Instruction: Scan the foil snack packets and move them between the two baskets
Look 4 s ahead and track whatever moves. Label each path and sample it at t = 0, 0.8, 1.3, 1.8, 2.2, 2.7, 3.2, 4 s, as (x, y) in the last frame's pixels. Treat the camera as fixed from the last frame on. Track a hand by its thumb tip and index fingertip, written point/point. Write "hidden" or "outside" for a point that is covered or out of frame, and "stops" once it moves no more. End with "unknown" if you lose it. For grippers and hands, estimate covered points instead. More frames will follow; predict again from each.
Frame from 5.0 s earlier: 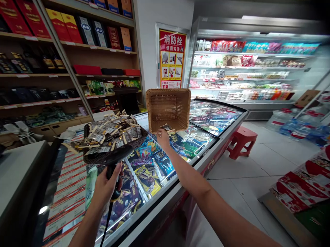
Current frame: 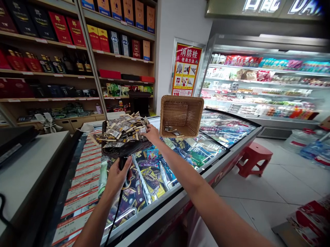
black handheld barcode scanner: (125, 154) (121, 152) (106, 154) (124, 153) (138, 153) (137, 156) (126, 151) (90, 157)
foil snack packet: hidden (148, 131) (140, 134) (143, 134) (154, 137) (155, 137) hidden hidden
left hand: (132, 156)/(130, 164) (124, 156)/(124, 154) (112, 155)/(106, 165) unknown
right hand: (138, 128)/(145, 129) (153, 126)/(153, 130) (144, 130)/(146, 135) (146, 127)/(148, 134) (155, 133)/(159, 130) (157, 134)/(159, 130) unknown

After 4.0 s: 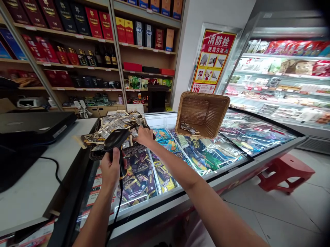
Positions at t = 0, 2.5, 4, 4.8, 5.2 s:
black handheld barcode scanner: (115, 144) hidden (137, 148) (103, 141) (118, 140)
foil snack packet: hidden (137, 127) (182, 128) hidden hidden
foil snack packet: hidden hidden hidden (125, 138) (152, 128)
right hand: (127, 135)/(135, 132) (137, 129)/(143, 127) (185, 122)/(184, 126) (122, 137)/(128, 140) (159, 121)/(160, 127)

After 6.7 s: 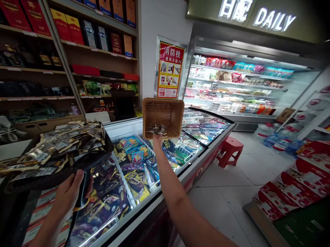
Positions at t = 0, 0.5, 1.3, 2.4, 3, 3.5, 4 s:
black handheld barcode scanner: (87, 168) (19, 180) (75, 170) (102, 169) (25, 182) outside (75, 169)
foil snack packet: hidden (88, 145) (128, 144) hidden hidden hidden hidden
left hand: (89, 169)/(87, 178) (9, 180)/(33, 186) (73, 169)/(83, 174) (102, 176)/(97, 187) (12, 187)/(47, 186) outside/(23, 194) (65, 176)/(83, 178)
right hand: (155, 133)/(158, 132) (90, 147)/(92, 149) (137, 134)/(136, 136) unknown

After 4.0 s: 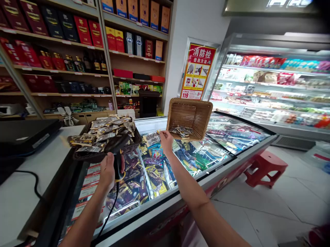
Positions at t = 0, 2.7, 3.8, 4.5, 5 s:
black handheld barcode scanner: (117, 150) (82, 148) (135, 157) (131, 155) (125, 152)
foil snack packet: hidden (118, 137) (159, 138) (174, 131) hidden
left hand: (112, 153)/(120, 158) (76, 150)/(91, 156) (130, 158)/(134, 170) (129, 155)/(131, 165) (125, 152)/(124, 162)

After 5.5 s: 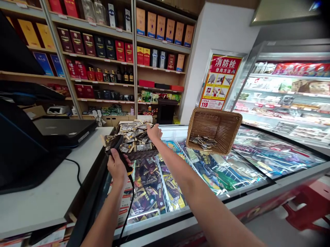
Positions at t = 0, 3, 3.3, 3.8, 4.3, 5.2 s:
black handheld barcode scanner: (117, 148) (134, 149) (102, 157) (109, 153) (152, 154) (160, 158)
foil snack packet: (144, 127) (202, 140) hidden hidden hidden hidden
foil snack packet: hidden hidden (130, 137) (138, 133) (176, 145) (179, 145)
left hand: (113, 147)/(121, 155) (130, 149)/(136, 154) (95, 160)/(111, 158) (104, 157)/(117, 157) (149, 152)/(153, 159) (158, 159)/(159, 169)
right hand: (148, 126)/(152, 126) (186, 135)/(187, 131) (132, 138)/(132, 135) (143, 131)/(142, 132) (182, 138)/(182, 142) (187, 139)/(186, 141)

